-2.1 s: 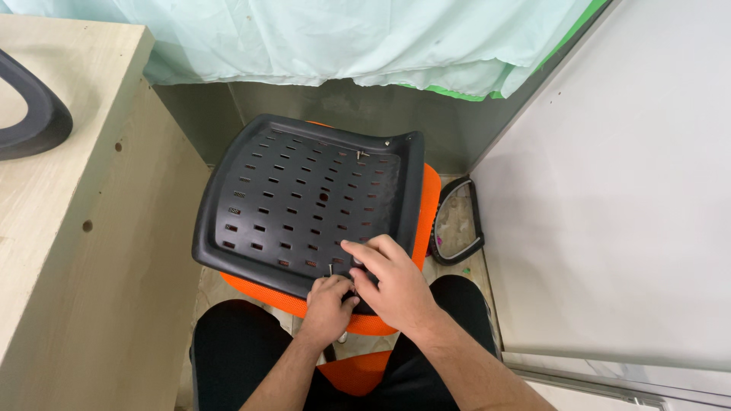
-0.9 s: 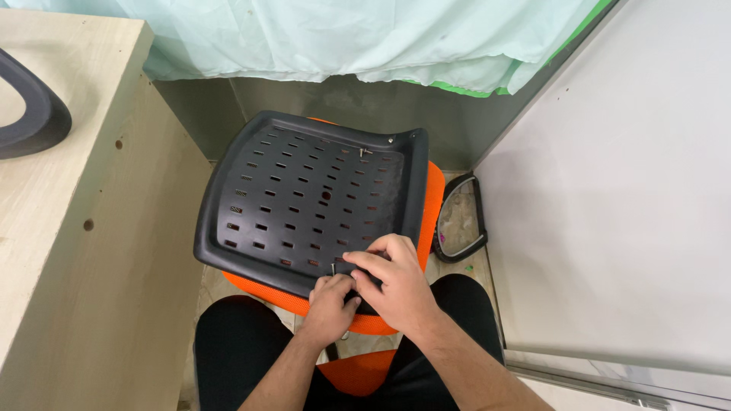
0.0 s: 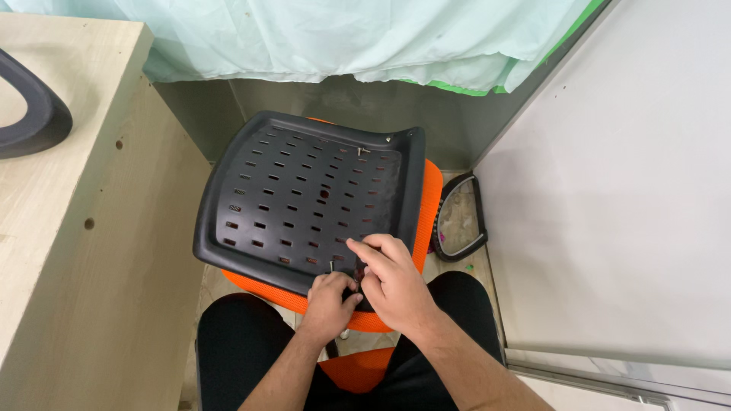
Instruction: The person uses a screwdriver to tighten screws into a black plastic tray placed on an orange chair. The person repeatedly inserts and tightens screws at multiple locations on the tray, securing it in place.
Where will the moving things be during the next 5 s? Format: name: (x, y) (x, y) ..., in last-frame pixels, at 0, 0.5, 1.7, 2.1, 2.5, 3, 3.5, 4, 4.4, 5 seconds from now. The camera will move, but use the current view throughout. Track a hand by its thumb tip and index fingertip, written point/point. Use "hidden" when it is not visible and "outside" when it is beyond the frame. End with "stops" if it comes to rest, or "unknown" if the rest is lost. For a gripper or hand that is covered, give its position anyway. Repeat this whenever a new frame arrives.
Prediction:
left hand: (359, 298)/(354, 289) (355, 298)/(357, 286) (356, 298)/(355, 289) (357, 298)/(357, 287) (358, 299)/(357, 288) (369, 298)/(364, 278) (366, 284)/(362, 264) (359, 278)/(358, 261) (358, 277)/(364, 261) (358, 279)/(364, 264)

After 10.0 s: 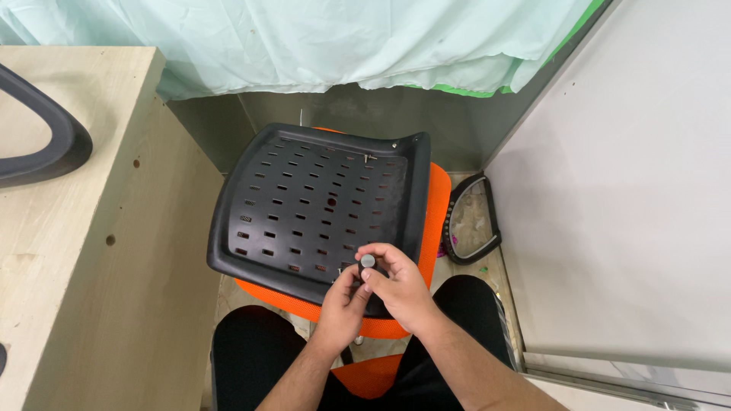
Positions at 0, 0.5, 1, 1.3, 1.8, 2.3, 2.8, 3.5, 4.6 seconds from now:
left hand: (371, 282)/(376, 271) (371, 283)/(370, 268) (368, 280)/(373, 271) (372, 283)/(374, 267) (371, 283)/(378, 268) (366, 302)/(367, 295) (369, 304)/(368, 294) (369, 300)/(367, 292) (375, 289)/(372, 268)
right hand: (365, 272)/(360, 253) (365, 268)/(364, 253) (375, 264)/(358, 254) (370, 265)/(358, 255) (369, 275)/(361, 248) (376, 283)/(370, 263) (368, 270)/(386, 273) (362, 284)/(386, 277) (364, 283)/(369, 270)

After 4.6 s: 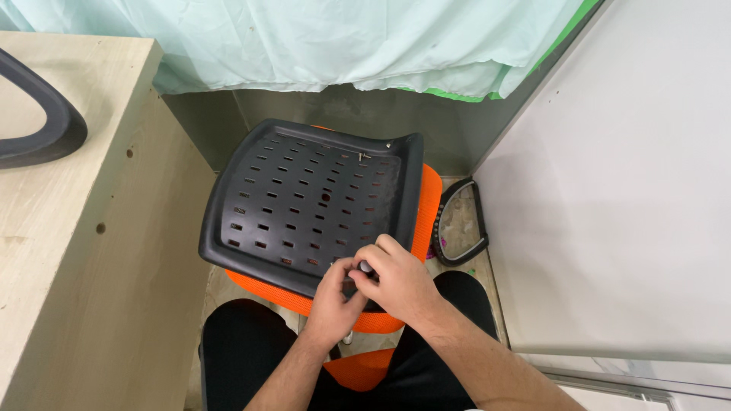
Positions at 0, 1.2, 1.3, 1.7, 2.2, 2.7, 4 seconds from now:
dark-handled screwdriver with gray cap: (363, 271) (357, 264) (356, 268) (355, 268) (368, 269) (385, 270) (382, 275)
left hand: (367, 284)/(364, 263) (360, 279)/(361, 260) (361, 280)/(357, 251) (359, 278)/(362, 260) (335, 285)/(335, 257) (337, 276)/(327, 269) (330, 270)/(325, 259)
right hand: (356, 276)/(361, 264) (364, 271)/(354, 246) (359, 271)/(350, 251) (360, 270)/(351, 251) (362, 279)/(363, 255) (385, 278)/(390, 249) (383, 284)/(389, 254)

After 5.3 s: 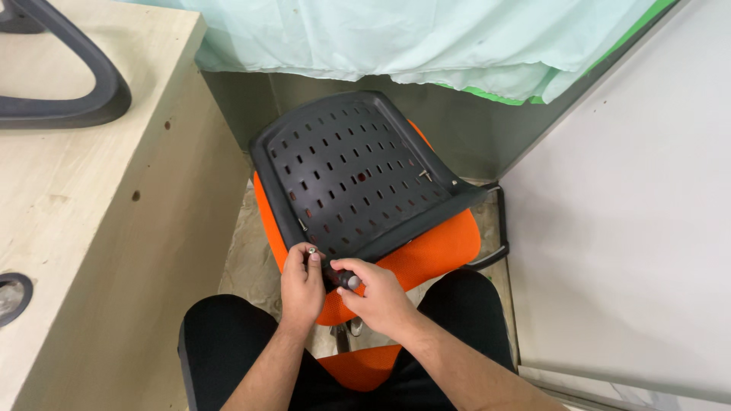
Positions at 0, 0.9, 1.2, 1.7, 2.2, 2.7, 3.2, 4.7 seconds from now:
black perforated plastic tray: (352, 180) (364, 183) (364, 184) (367, 183) (372, 173) (380, 184) (402, 192) (399, 193)
dark-handled screwdriver with gray cap: (342, 277) (435, 235) (436, 232) (430, 231) (389, 234) (346, 233) (366, 238) (344, 255)
small silver screw: (312, 250) (407, 250) (420, 252) (396, 251) (371, 250) hidden hidden hidden
left hand: (314, 253)/(315, 252) (403, 253)/(406, 247) (416, 255)/(420, 240) (408, 256)/(417, 241) (362, 260)/(373, 244) (319, 255)/(323, 242) (349, 259)/(350, 249) (362, 247)/(351, 245)
right hand: (339, 292)/(330, 264) (427, 253)/(435, 225) (427, 253)/(432, 224) (422, 255)/(426, 225) (384, 253)/(387, 223) (342, 249)/(342, 222) (352, 249)/(353, 226) (388, 282)/(370, 261)

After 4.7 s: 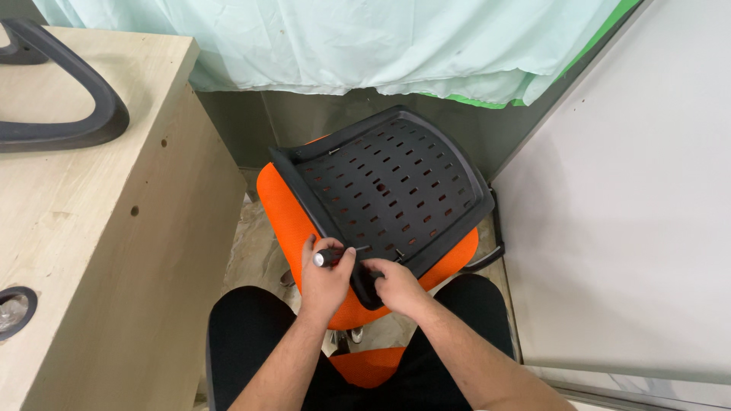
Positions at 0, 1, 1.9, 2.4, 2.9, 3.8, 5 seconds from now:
dark-handled screwdriver with gray cap: (336, 256) (331, 279) (344, 277) stops
left hand: (353, 247)/(342, 246) (347, 276)/(339, 271) (357, 281)/(346, 264) stops
right hand: (380, 281)/(363, 262) (369, 298)/(361, 295) (372, 281)/(373, 275) (369, 285)/(371, 280) (369, 286)/(367, 283) (364, 294)/(373, 290) (364, 289)/(377, 295)

